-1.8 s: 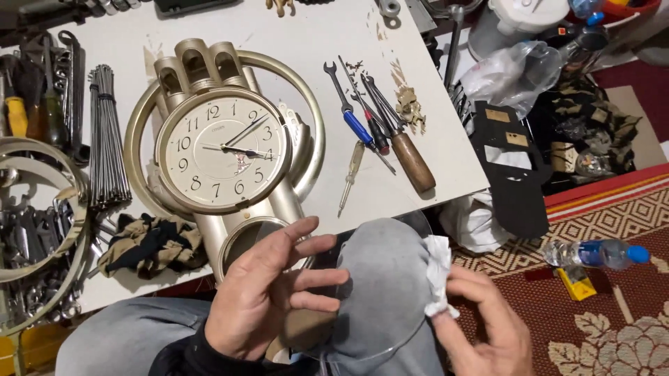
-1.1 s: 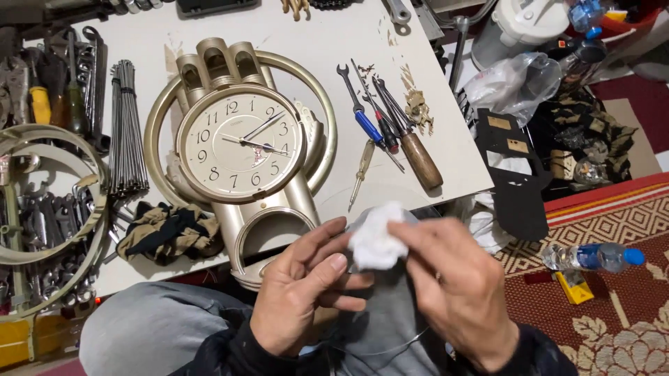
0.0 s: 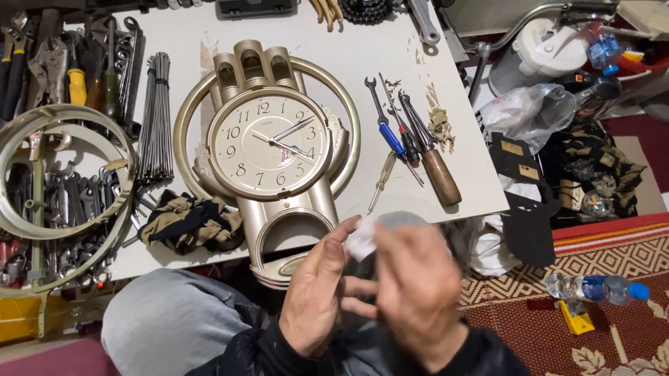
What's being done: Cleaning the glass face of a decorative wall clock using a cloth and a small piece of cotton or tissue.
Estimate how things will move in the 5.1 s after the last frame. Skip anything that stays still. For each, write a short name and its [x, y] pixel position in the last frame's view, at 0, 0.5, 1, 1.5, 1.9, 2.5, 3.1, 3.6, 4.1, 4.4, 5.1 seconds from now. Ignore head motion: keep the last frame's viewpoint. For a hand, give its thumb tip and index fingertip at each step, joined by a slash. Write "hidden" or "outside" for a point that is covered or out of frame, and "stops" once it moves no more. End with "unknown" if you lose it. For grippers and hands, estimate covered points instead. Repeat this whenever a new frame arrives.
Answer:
round clear glass clock cover: [385, 266] [373, 266] [379, 269] [381, 255] [381, 262] [398, 280] [411, 255] [398, 271] [401, 278] [409, 274] [412, 265]
crumpled white tissue: [362, 239] [339, 247] [349, 232] [382, 205] [370, 215] [426, 214] [411, 200] [393, 198] [444, 238] [454, 236] [422, 212]
left hand: [332, 241]/[356, 221] [339, 249]/[365, 227] [335, 248]/[363, 229] [331, 250]/[360, 226] [337, 250]/[362, 233] [365, 266]/[373, 237] [380, 275]/[383, 236] [380, 276]/[383, 237] [369, 274]/[367, 235] [365, 266]/[379, 258] [379, 269]/[389, 240]
right hand: [387, 241]/[379, 223] [369, 256]/[355, 240] [371, 237]/[365, 221] [390, 214]/[385, 202] [385, 220]/[377, 205] [440, 215]/[432, 204] [419, 204]/[413, 194] [404, 204]/[395, 193] [454, 240]/[452, 226] [462, 238]/[452, 226] [431, 217]/[428, 209]

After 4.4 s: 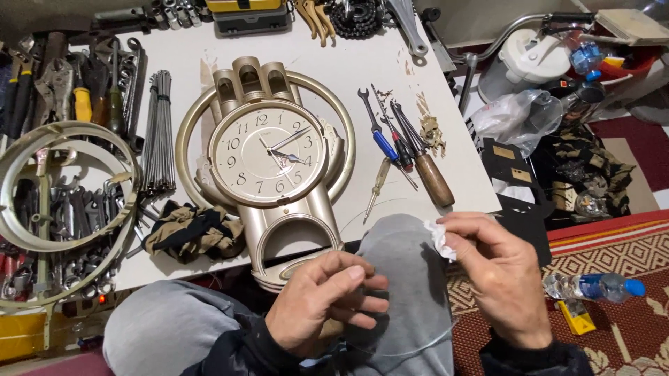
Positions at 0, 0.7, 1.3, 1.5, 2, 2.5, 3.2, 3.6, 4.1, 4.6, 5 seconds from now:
round clear glass clock cover: [397, 278] [400, 269] [396, 276] [398, 273] [397, 277] [393, 279] [386, 287] [389, 285] [390, 278] [403, 283] [400, 279]
crumpled white tissue: [439, 239] [406, 216] [372, 246] [381, 233] [372, 249] [372, 226] [332, 256] [342, 256] [370, 234] [428, 228] [364, 246]
left hand: [354, 271]/[369, 263] [368, 273]/[378, 245] [367, 273]/[379, 250] [368, 273]/[378, 249] [369, 274]/[380, 249] [370, 278]/[376, 266] [370, 285]/[382, 276] [371, 281]/[382, 276] [367, 281]/[379, 257] [380, 284]/[393, 264] [384, 280]/[392, 264]
right hand: [447, 241]/[437, 229] [416, 221]/[412, 213] [392, 244]/[387, 233] [401, 236]/[394, 228] [392, 242]/[383, 232] [382, 224]/[377, 215] [358, 248]/[350, 239] [363, 247]/[357, 238] [385, 240]/[379, 232] [439, 224]/[433, 215] [385, 236]/[377, 224]

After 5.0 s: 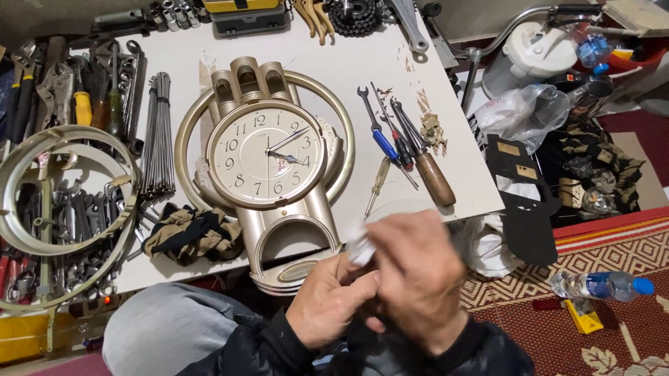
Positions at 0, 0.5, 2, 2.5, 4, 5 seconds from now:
round clear glass clock cover: [397, 280] [393, 275] [385, 287] [389, 289] [378, 295] [391, 299]
crumpled white tissue: [360, 247] [346, 258] [366, 267] [403, 215] [312, 286] [428, 241]
left hand: [381, 281]/[390, 264] [378, 283]/[386, 282] [342, 263]/[361, 244] [345, 271]/[361, 246] [352, 317]/[372, 264] [358, 285]/[372, 278]
right hand: [380, 236]/[372, 224] [366, 250]/[358, 244] [388, 275]/[378, 254] [407, 233]/[399, 217] [337, 282]/[325, 268] [441, 253]/[433, 240]

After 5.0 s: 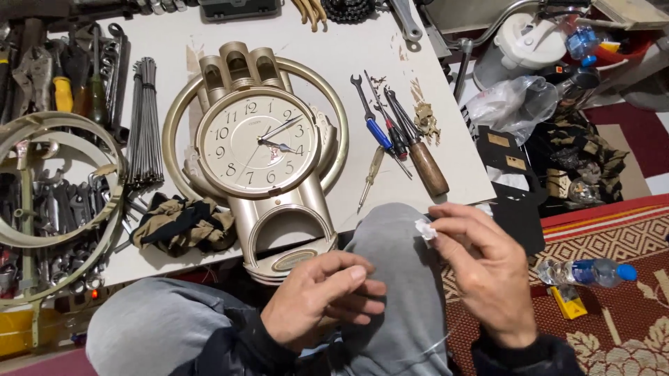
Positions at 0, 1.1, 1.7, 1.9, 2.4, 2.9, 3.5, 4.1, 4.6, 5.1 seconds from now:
round clear glass clock cover: [389, 286] [398, 271] [392, 270] [385, 269] [389, 269] [384, 267] [387, 267] [384, 261] [386, 261] [395, 267]
crumpled white tissue: [425, 229] [403, 199] [355, 223] [346, 238] [411, 210] [336, 225] [351, 211] [336, 220] [351, 226] [388, 205]
left hand: [356, 272]/[369, 266] [378, 278]/[387, 241] [368, 280]/[377, 262] [362, 273]/[369, 245] [355, 263]/[364, 248] [365, 263]/[379, 247] [366, 265]/[379, 250] [362, 271]/[374, 256] [367, 269]/[377, 256] [369, 267]/[380, 245]
right hand: [439, 241]/[430, 228] [403, 215]/[395, 203] [361, 232]/[352, 223] [363, 252]/[350, 239] [422, 221]/[416, 209] [359, 229]/[355, 216] [362, 213]/[357, 209] [351, 232]/[342, 219] [361, 229]/[351, 216] [399, 221]/[392, 208]

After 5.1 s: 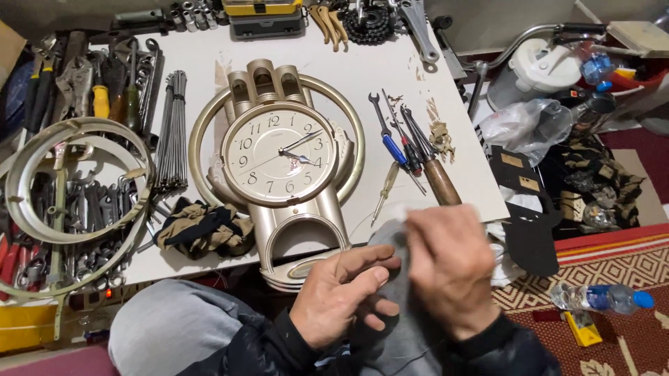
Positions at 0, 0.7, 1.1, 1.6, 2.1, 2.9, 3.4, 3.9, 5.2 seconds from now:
round clear glass clock cover: [406, 276] [399, 286] [398, 289] [395, 290] [395, 288] [406, 287] [409, 286] [411, 293] [404, 287]
crumpled white tissue: [400, 214] [413, 262] [394, 279] [380, 291] [414, 248] [459, 223] [489, 204] [489, 221] [449, 294]
left hand: [380, 275]/[391, 254] [374, 270]/[385, 247] [374, 269]/[386, 249] [374, 273]/[385, 250] [370, 269]/[382, 248] [367, 276]/[375, 249] [369, 274]/[377, 247] [365, 272]/[375, 251] [351, 267]/[370, 249]
right hand: [411, 230]/[404, 217] [426, 275]/[419, 258] [405, 286]/[401, 273] [400, 293]/[391, 282] [421, 266]/[411, 253] [461, 238]/[456, 232] [490, 215]/[488, 209] [497, 238]/[492, 224] [457, 308]/[453, 293]

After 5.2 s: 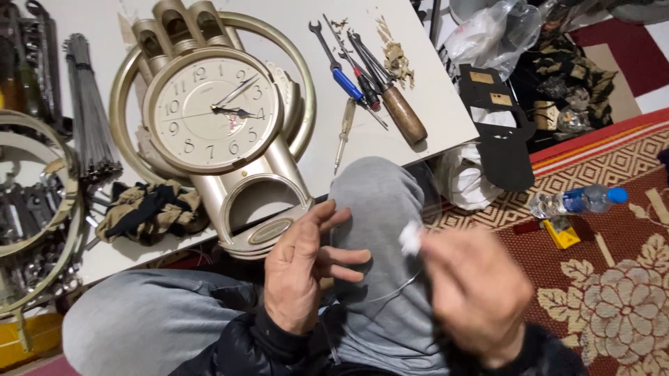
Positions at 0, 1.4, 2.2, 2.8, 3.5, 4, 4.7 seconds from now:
round clear glass clock cover: [368, 238] [347, 231] [327, 237] [328, 243] [351, 240] [386, 250] [416, 235]
crumpled white tissue: [411, 238] [320, 166] [278, 179] [273, 261] [419, 223] [465, 235] [514, 228]
left hand: [306, 227]/[329, 205] [251, 213]/[327, 203] [245, 213]/[323, 205] [270, 208]/[322, 207] [259, 208]/[308, 204] [301, 248]/[292, 199] [324, 288]/[340, 257]
right hand: [421, 251]/[414, 237] [336, 174]/[325, 162] [300, 186]/[286, 176] [277, 276]/[269, 266] [433, 234]/[425, 219] [470, 233]/[454, 221] [523, 224]/[498, 208]

